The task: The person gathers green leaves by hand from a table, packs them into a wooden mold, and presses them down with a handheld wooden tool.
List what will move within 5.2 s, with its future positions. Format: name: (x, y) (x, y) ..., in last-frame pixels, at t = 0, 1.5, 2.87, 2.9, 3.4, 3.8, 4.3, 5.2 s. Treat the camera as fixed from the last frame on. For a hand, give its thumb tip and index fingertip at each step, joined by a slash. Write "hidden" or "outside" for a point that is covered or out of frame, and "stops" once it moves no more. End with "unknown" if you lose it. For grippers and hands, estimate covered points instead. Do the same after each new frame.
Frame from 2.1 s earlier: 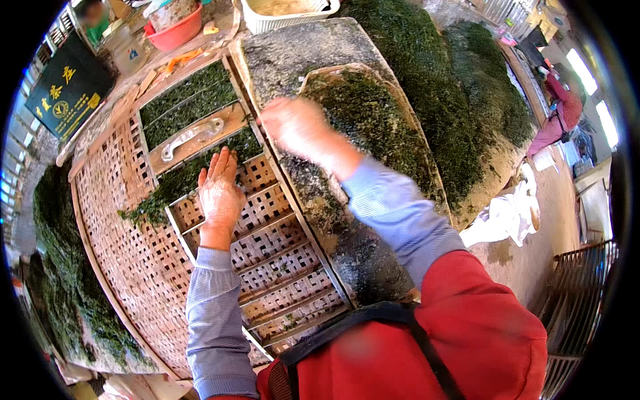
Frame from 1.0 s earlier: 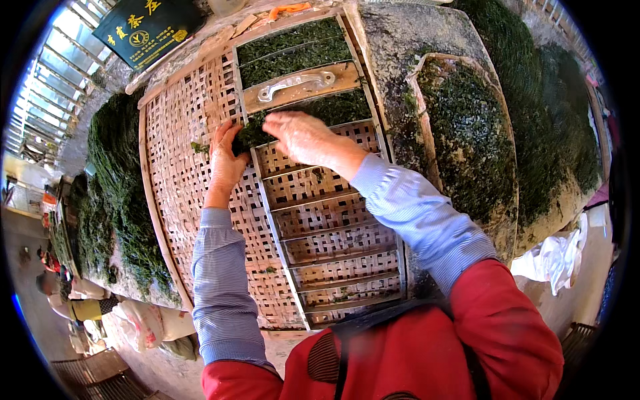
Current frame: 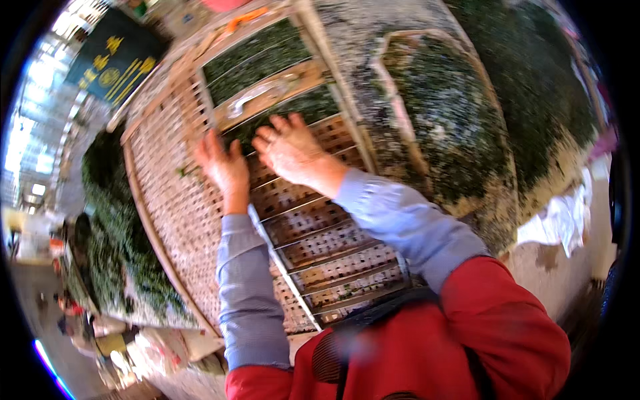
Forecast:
wooden press with metal handle: (268, 95) (268, 95) (275, 126) (273, 128) (305, 118) stops
bunch of green leaves: hidden hidden hidden hidden hidden hidden (535, 100) (576, 65)
left hand: (234, 142)/(212, 131) (265, 157)/(259, 133) (275, 141)/(248, 109) (274, 141)/(248, 109) (260, 136)/(235, 109) (292, 188)/(265, 171) (418, 122)/(415, 105) (572, 60)/(577, 79)
right hand: (267, 156)/(262, 142) (273, 143)/(263, 126) (267, 133)/(265, 116) (267, 134)/(266, 115) (503, 120)/(529, 105) (506, 126)/(509, 112) (538, 105)/(538, 90) unknown

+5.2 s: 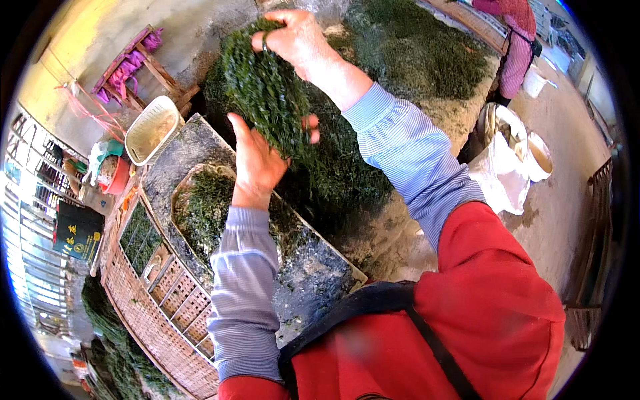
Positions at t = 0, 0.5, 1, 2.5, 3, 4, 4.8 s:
bunch of green leaves: (265, 90) (281, 187) (247, 154) (209, 92) (263, 180) (296, 215) (175, 260)
left hand: (233, 110)/(285, 98) (270, 156)/(280, 156) (246, 142)/(256, 141) (155, 49)/(183, 44) (236, 140)/(260, 146) (289, 215)/(298, 216) (168, 280)/(169, 276)
right hand: (247, 49)/(257, 27) (298, 214)/(303, 208) (260, 162)/(265, 160) (274, 182)/(278, 161) (296, 67)/(289, 77) (307, 177)/(283, 197) (174, 223)/(177, 221)

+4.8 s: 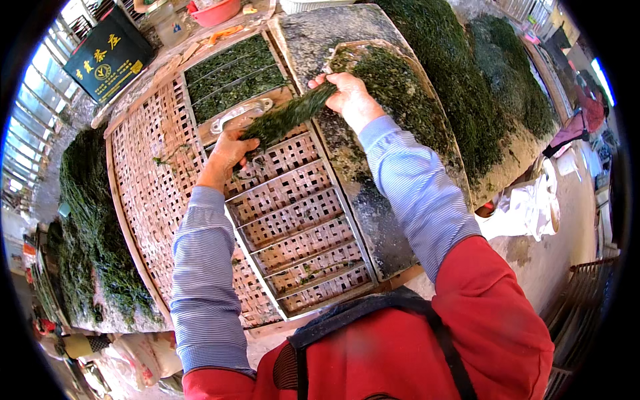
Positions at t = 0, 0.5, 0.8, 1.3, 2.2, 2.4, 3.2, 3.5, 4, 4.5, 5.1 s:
bunch of green leaves: (287, 117) (252, 142) (237, 153) (243, 142) (256, 140) (233, 150) (231, 154) (230, 152) (233, 154) (236, 152) (230, 153)
pinch of green leaf scraps: hidden hidden hidden hidden hidden hidden hidden hidden hidden (370, 86) (225, 146)
left hand: (255, 140)/(251, 139) (231, 159)/(218, 152) (196, 170)/(195, 162) (233, 163)/(229, 152) (235, 165)/(229, 161) (237, 164)/(231, 160) (261, 139)/(261, 132) (258, 151)/(259, 131) (287, 160)/(283, 132) (278, 159)/(274, 134) (211, 169)/(214, 170)
right hand: (323, 73)/(323, 74) (266, 115)/(277, 123) (242, 154)/(254, 146) (247, 151)/(252, 143) (313, 80)/(314, 65) (263, 129)/(260, 116) (296, 128)/(289, 123) (311, 113)/(301, 112) (272, 124)/(262, 123) (367, 97)/(368, 89) (237, 145)/(225, 138)

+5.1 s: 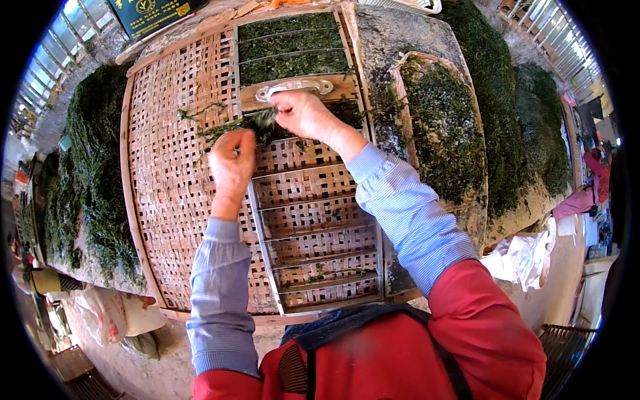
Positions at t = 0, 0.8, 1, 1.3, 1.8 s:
bunch of green leaves: (270, 126) (308, 117) (301, 117) (291, 116) (302, 114)
left hand: (245, 138)/(247, 140) (273, 115)/(280, 103) (252, 111)/(251, 101) (239, 134)/(236, 128) (264, 146)/(263, 126)
right hand: (280, 120)/(267, 108) (259, 159)/(254, 138) (260, 147)/(257, 143) (278, 148)/(275, 142) (294, 144)/(298, 134)

